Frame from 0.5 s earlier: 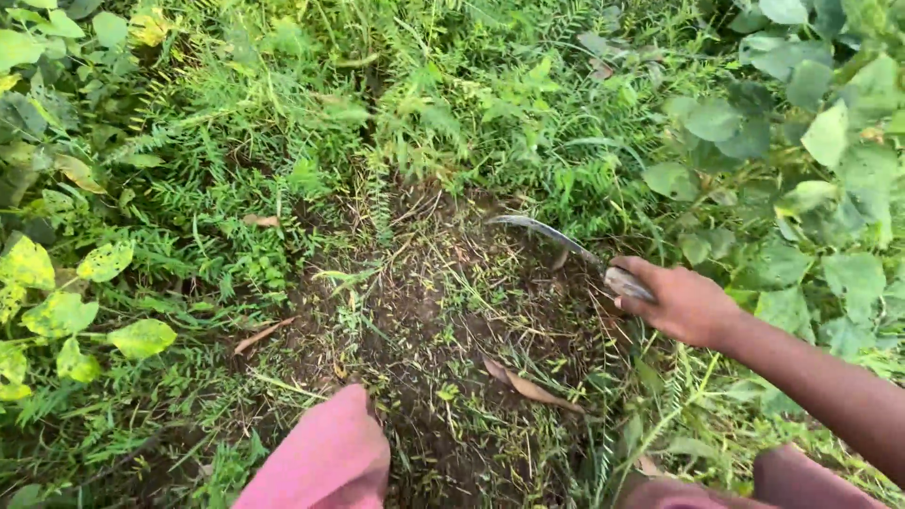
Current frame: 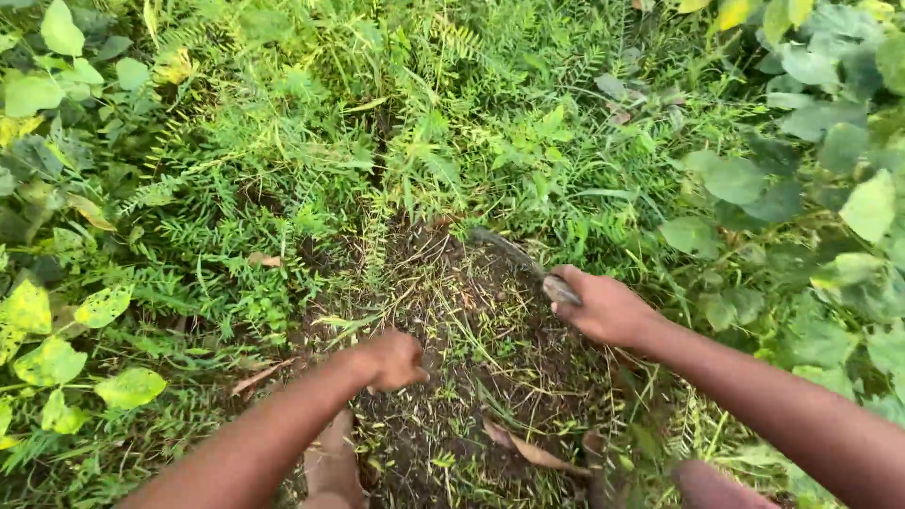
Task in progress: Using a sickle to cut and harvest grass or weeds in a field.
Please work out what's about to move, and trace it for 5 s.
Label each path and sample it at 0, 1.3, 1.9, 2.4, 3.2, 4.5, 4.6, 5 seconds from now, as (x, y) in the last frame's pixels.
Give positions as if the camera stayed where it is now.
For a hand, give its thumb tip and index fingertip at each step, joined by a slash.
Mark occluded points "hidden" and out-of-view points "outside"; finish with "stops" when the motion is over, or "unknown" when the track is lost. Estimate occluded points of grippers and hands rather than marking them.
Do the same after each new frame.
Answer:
curved metal sickle: (526, 262) (507, 245) (519, 239) (560, 223) (496, 280) (484, 283) (488, 274) (487, 273)
bunch of green grass and weeds: (376, 247) (421, 217) (445, 214) (444, 224) (452, 223) (440, 221) stops
left hand: (421, 374)/(404, 373) (421, 253)/(415, 229) (439, 250)/(434, 255) (432, 254)/(426, 259) (437, 259)/(429, 268) (443, 261)/(435, 270) stops
right hand: (555, 308)/(553, 276) (558, 292)/(523, 245) (574, 270)/(528, 251) (591, 273)/(567, 247) (516, 331)/(501, 285) (492, 318)/(497, 280) (493, 304)/(497, 271) (490, 300)/(497, 267)

